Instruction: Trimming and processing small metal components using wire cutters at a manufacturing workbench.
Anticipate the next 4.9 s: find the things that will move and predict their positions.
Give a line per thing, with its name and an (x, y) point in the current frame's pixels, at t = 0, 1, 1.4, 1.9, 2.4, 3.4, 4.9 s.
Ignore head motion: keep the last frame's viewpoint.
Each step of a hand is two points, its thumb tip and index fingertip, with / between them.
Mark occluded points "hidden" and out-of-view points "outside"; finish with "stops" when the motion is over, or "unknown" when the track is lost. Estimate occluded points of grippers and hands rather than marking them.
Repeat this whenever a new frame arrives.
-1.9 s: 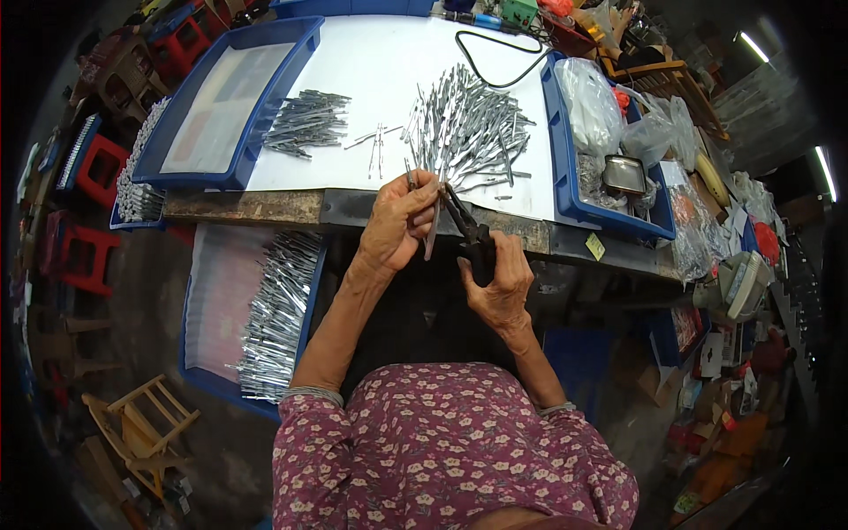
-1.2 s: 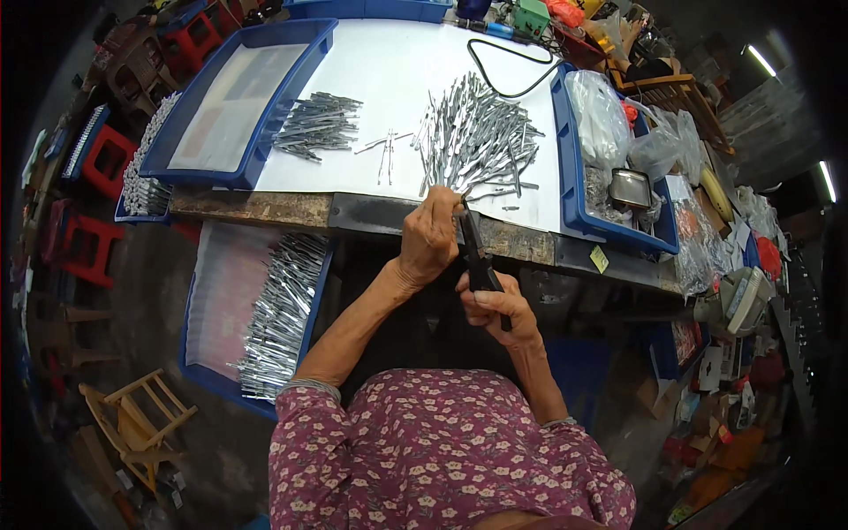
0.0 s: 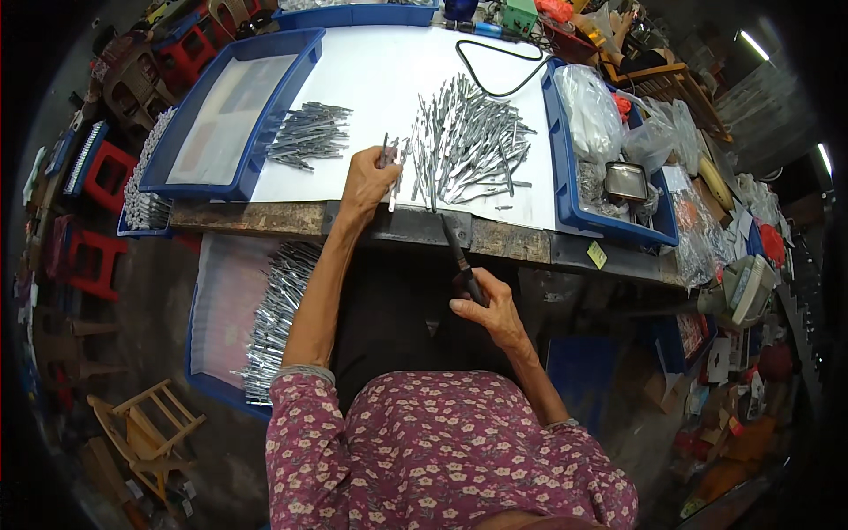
black-handled pliers: (464, 268) (469, 249) (477, 272) (463, 277) (461, 284) (463, 254) (410, 324)
bunch of thin metal strips: (390, 164) (421, 220) (451, 221) (390, 150) (398, 138) (406, 227) (348, 286)
left hand: (398, 169)/(396, 164) (431, 205)/(435, 199) (440, 220)/(446, 213) (396, 142)/(397, 148) (394, 152)/(390, 147) (418, 211)/(418, 208) (351, 273)/(353, 275)
right hand: (453, 304)/(458, 286) (460, 278)/(478, 254) (484, 306)/(472, 303) (462, 309)/(453, 302) (459, 316)/(455, 311) (458, 277)/(480, 250) (414, 349)/(417, 339)

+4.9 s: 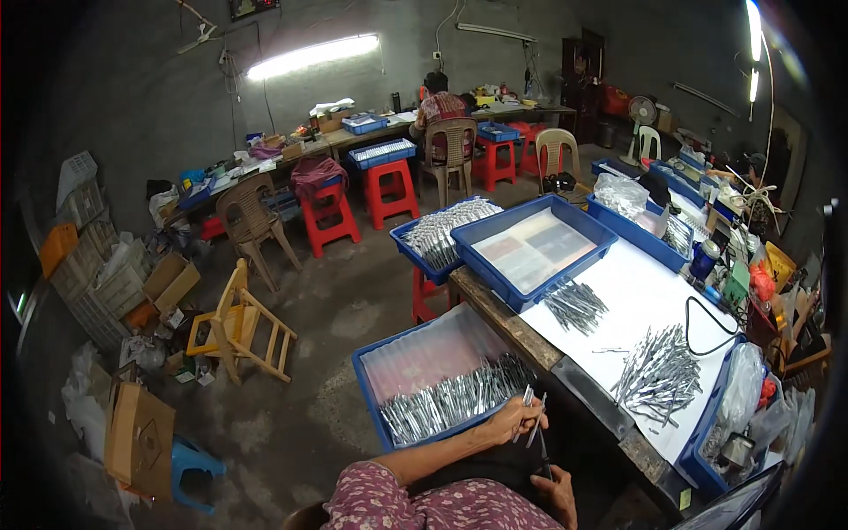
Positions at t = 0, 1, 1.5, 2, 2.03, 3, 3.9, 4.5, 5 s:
black-handled pliers: (545, 464) (535, 478) (538, 435) (519, 466) (518, 468) (526, 477) (575, 469) (626, 441) (619, 437)
bunch of thin metal strips: (531, 412) (533, 448) (562, 445) (582, 370) (584, 365) (617, 344) (617, 351) (612, 361) (607, 395)
left hand: (541, 407)/(540, 409) (548, 445)/(546, 450) (571, 448)/(571, 455) (600, 373)/(595, 377) (603, 369)/(597, 372) (610, 346)/(607, 344) (605, 352)/(606, 348) (623, 363)/(618, 365) (621, 390)/(624, 390)
right hand: (533, 479)/(537, 478) (533, 487)/(527, 483) (535, 459)/(535, 459) (514, 486)/(519, 477) (513, 487)/(519, 478) (519, 497)/(528, 485) (565, 493)/(563, 481) (600, 458)/(618, 448) (607, 453)/(632, 441)

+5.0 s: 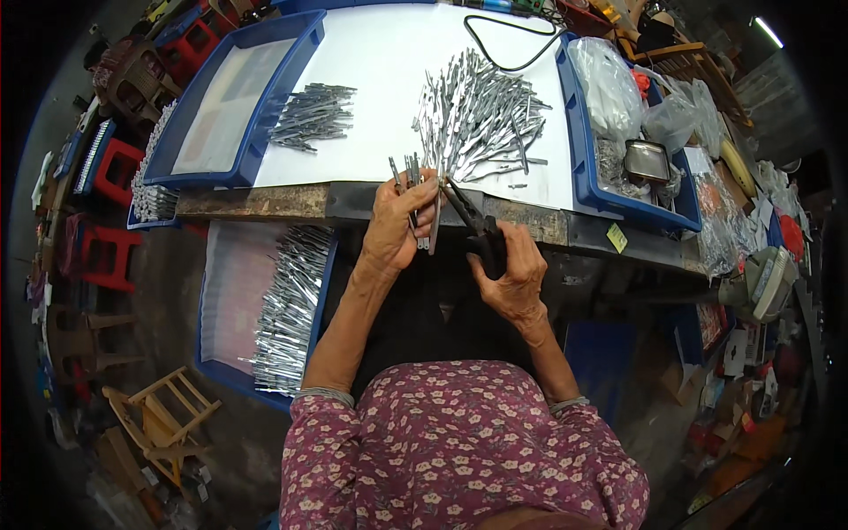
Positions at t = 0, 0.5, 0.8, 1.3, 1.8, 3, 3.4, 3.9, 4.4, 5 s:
black-handled pliers: (478, 229) (478, 243) (489, 264) (478, 280) (451, 319) (448, 321) (448, 320) (451, 321) (468, 305) (489, 228)
bunch of thin metal strips: (416, 199) (419, 196) (455, 234) (368, 176) (323, 99) hidden hidden hidden hidden hidden
left hand: (430, 180)/(435, 176) (442, 192)/(443, 190) (451, 210)/(455, 193) (375, 153)/(381, 152) (324, 85)/(328, 77) (454, 152)/(422, 134) (427, 146)/(416, 120) (401, 144)/(402, 122) (403, 143)/(400, 134) (429, 165)/(435, 163)
right hand: (478, 254)/(498, 226) (468, 276)/(481, 251) (491, 303)/(479, 285) (483, 320)/(471, 303) (458, 351)/(467, 333) (452, 352)/(464, 331) (453, 351)/(465, 329) (455, 352)/(465, 330) (479, 346)/(473, 312) (474, 265)/(495, 230)

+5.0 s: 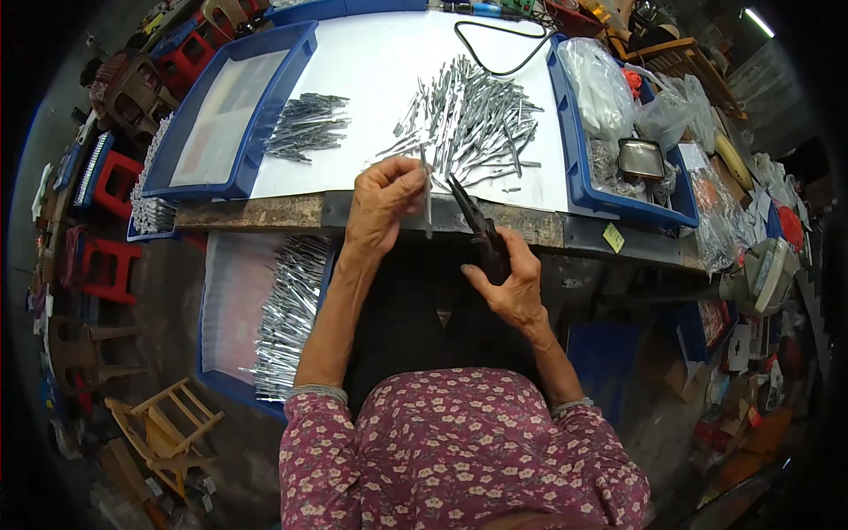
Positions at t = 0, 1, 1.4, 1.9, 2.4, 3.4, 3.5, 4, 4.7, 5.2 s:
black-handled pliers: (482, 232) (479, 271) (487, 285) (467, 291) (474, 285) (474, 266) (475, 268) (482, 283) (446, 312) (457, 304)
bunch of thin metal strips: (427, 189) (446, 235) (462, 224) (440, 174) (434, 157) (429, 233) (430, 232) (460, 231) (407, 127) (402, 134)
left hand: (420, 172)/(425, 170) (446, 224)/(442, 220) (454, 236)/(466, 226) (436, 181)/(443, 167) (436, 167)/(437, 156) (437, 215)/(440, 219) (439, 217)/(441, 220) (451, 223)/(455, 218) (410, 148)/(408, 141) (398, 157)/(404, 142)
right hand: (468, 270)/(489, 235) (471, 312)/(476, 288) (499, 321)/(475, 310) (472, 323)/(459, 316) (474, 320)/(469, 310) (466, 299)/(483, 271) (466, 302)/(481, 276) (490, 322)/(471, 313) (448, 343)/(447, 334) (455, 342)/(457, 320)

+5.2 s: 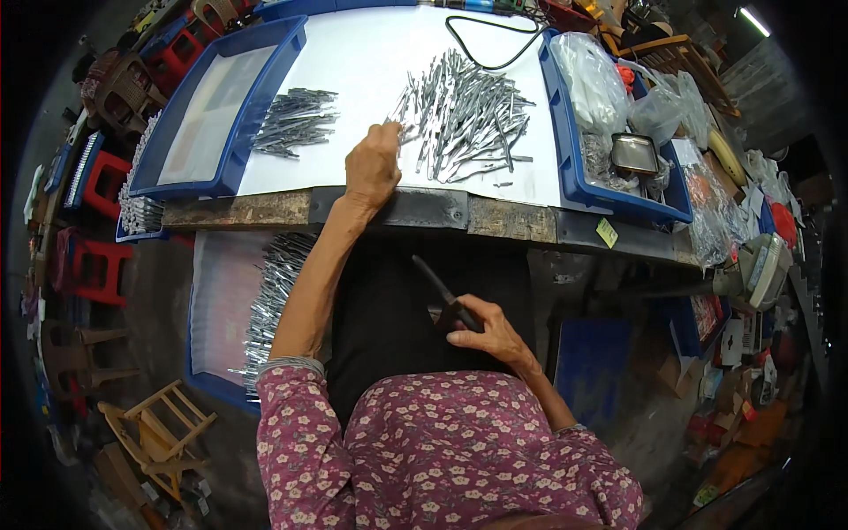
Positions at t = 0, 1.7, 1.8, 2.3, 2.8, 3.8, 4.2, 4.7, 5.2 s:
black-handled pliers: (449, 301) (478, 279) (472, 279) (454, 291) (457, 290) (473, 245) (470, 255) (499, 293) (463, 305)
bunch of thin metal strips: (394, 127) (455, 227) (417, 178) (393, 126) (398, 147) (412, 212) (423, 211) (462, 266) (423, 242)
left hand: (389, 151)/(395, 136) (441, 227)/(450, 211) (414, 180)/(415, 174) (390, 127)/(380, 126) (377, 137)/(372, 137) (428, 194)/(432, 191) (442, 203)/(439, 203) (453, 245)/(473, 232) (429, 233)/(428, 235)
right hand: (448, 339)/(450, 318) (488, 319)/(469, 306) (480, 316)/(463, 303) (457, 323)/(450, 315) (455, 323)/(454, 314) (468, 270)/(490, 241) (459, 296)/(472, 268) (498, 328)/(489, 320) (469, 337)/(461, 331)

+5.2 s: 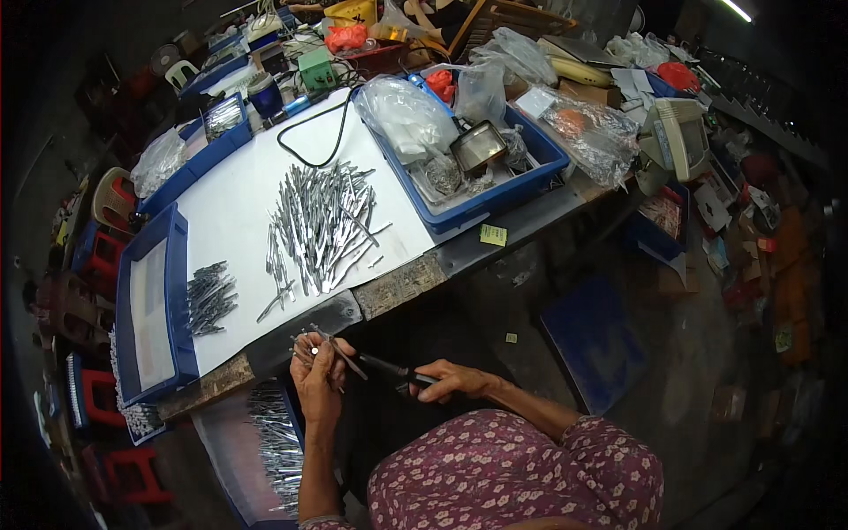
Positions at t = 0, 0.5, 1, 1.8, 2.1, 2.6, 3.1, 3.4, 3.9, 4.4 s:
black-handled pliers: (404, 375) (397, 402) (397, 401) (400, 396) (402, 400) (401, 403) (399, 380) (392, 327) (386, 332) (390, 341)
bunch of thin metal strips: (326, 352) (327, 369) (270, 327) (275, 290) (267, 286) (281, 288) (263, 294) (292, 323) (318, 338) (322, 333)
left hand: (326, 343)/(327, 345) (326, 353)/(330, 352) (277, 319)/(286, 318) (277, 295)/(274, 293) (270, 294)/(268, 287) (286, 295)/(281, 288) (274, 289)/(277, 294) (293, 306)/(297, 304) (319, 316)/(322, 310) (332, 316)/(331, 314)
right hand: (422, 397)/(417, 396) (416, 424)/(413, 411) (415, 425)/(410, 405) (417, 419)/(415, 402) (417, 422)/(420, 405) (418, 426)/(419, 406) (418, 411)/(404, 384) (395, 368)/(394, 326) (397, 350)/(395, 321) (399, 376)/(397, 350)

